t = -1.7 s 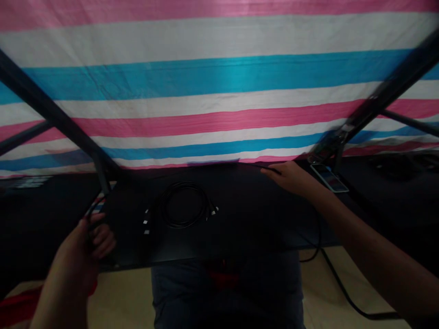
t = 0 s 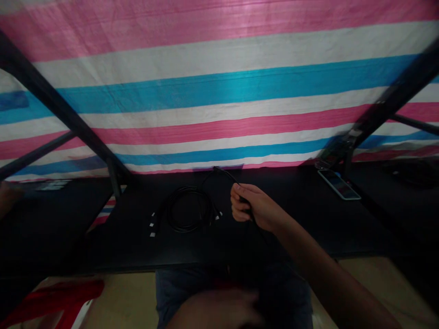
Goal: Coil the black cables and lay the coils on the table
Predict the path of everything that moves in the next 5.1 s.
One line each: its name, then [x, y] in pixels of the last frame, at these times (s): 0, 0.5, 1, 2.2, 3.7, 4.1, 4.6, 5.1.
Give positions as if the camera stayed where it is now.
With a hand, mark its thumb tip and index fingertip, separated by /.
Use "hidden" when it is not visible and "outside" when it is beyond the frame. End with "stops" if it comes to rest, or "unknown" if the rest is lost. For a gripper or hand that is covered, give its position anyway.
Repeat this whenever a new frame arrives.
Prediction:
black cable: [237, 186] [225, 203] [192, 186] [211, 188] [269, 204] [273, 194] [281, 191] [274, 194]
left hand: [266, 303]/[275, 264] [218, 196]/[207, 211] unknown
right hand: [230, 185]/[236, 200] [224, 210]/[235, 220] [251, 212]/[244, 207] [260, 201]/[239, 206] unknown

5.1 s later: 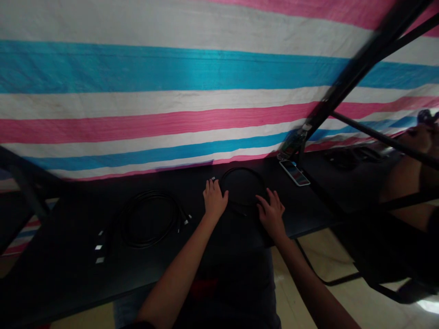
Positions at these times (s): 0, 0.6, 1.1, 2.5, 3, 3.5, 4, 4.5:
black cable: [243, 190] [236, 183] [228, 203] stops
left hand: [226, 191]/[219, 180] [236, 207]/[230, 195] [230, 204]/[231, 200] [123, 221]/[103, 220] [126, 211]/[120, 213] [129, 215]/[121, 216] [130, 212]/[122, 206] [123, 208]/[123, 206]
right hand: [260, 205]/[257, 198] [256, 181]/[253, 171] [262, 208]/[257, 204] [234, 231]/[230, 220] [240, 231]/[236, 223] [206, 234]/[199, 229] [234, 227]/[230, 223] [186, 219]/[187, 207]

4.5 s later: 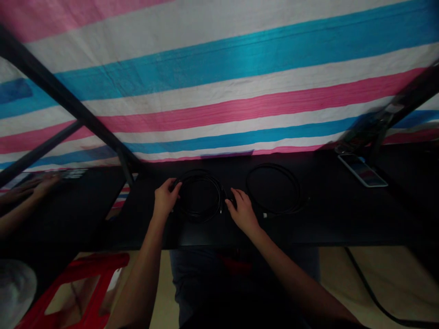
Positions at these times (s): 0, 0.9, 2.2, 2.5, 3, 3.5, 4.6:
black cable: [199, 194] [199, 194] [206, 178] [209, 181] [201, 206] [200, 199] [226, 213]

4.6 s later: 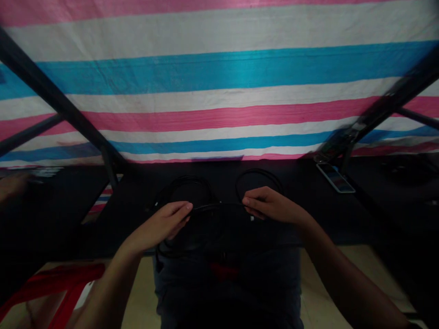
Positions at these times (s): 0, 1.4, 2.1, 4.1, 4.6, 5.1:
black cable: [216, 215] [217, 249] [223, 247] [154, 242] [141, 247] [187, 211]
left hand: [193, 206]/[186, 220] [202, 244]/[206, 247] [217, 238]/[216, 244] unknown
right hand: [241, 201]/[251, 215] [238, 254]/[246, 265] [232, 249]/[238, 272] [286, 241]/[296, 257] [303, 282]/[302, 292] [292, 264]/[293, 272]

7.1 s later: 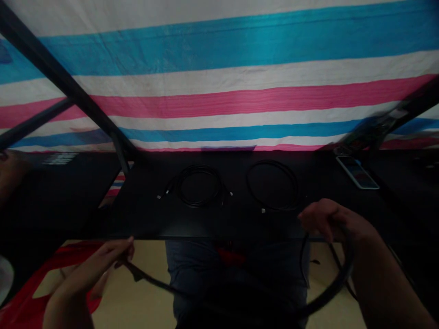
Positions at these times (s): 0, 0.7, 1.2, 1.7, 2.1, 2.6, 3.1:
black cable: [254, 309] [248, 238] [239, 243] [236, 255] [238, 255] [245, 251] [240, 248]
left hand: [133, 238]/[126, 255] [240, 232]/[242, 247] [220, 238]/[221, 249] [215, 257]/[217, 267] [218, 253]/[222, 266] [224, 252]/[227, 265] [219, 246]/[217, 260]
right hand: [334, 216]/[324, 242] [251, 230]/[273, 242] [257, 241]/[275, 258] [254, 258]/[267, 279] [258, 256]/[264, 270] [267, 251]/[276, 262] [263, 249]/[272, 259]

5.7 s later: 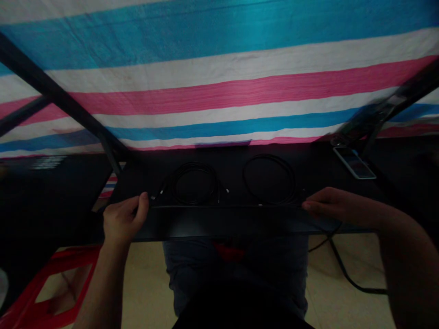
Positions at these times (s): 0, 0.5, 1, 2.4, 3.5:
black cable: [226, 207] [220, 211] [225, 167] [231, 194] [230, 220]
left hand: [146, 199]/[139, 218] [86, 185]/[103, 203] [108, 186]/[123, 212] [211, 202]/[192, 191] [206, 206]/[204, 230]
right hand: [298, 206]/[318, 221] [308, 221]/[311, 227] [328, 203]/[331, 229] [254, 199]/[246, 211] [252, 221]/[261, 235]

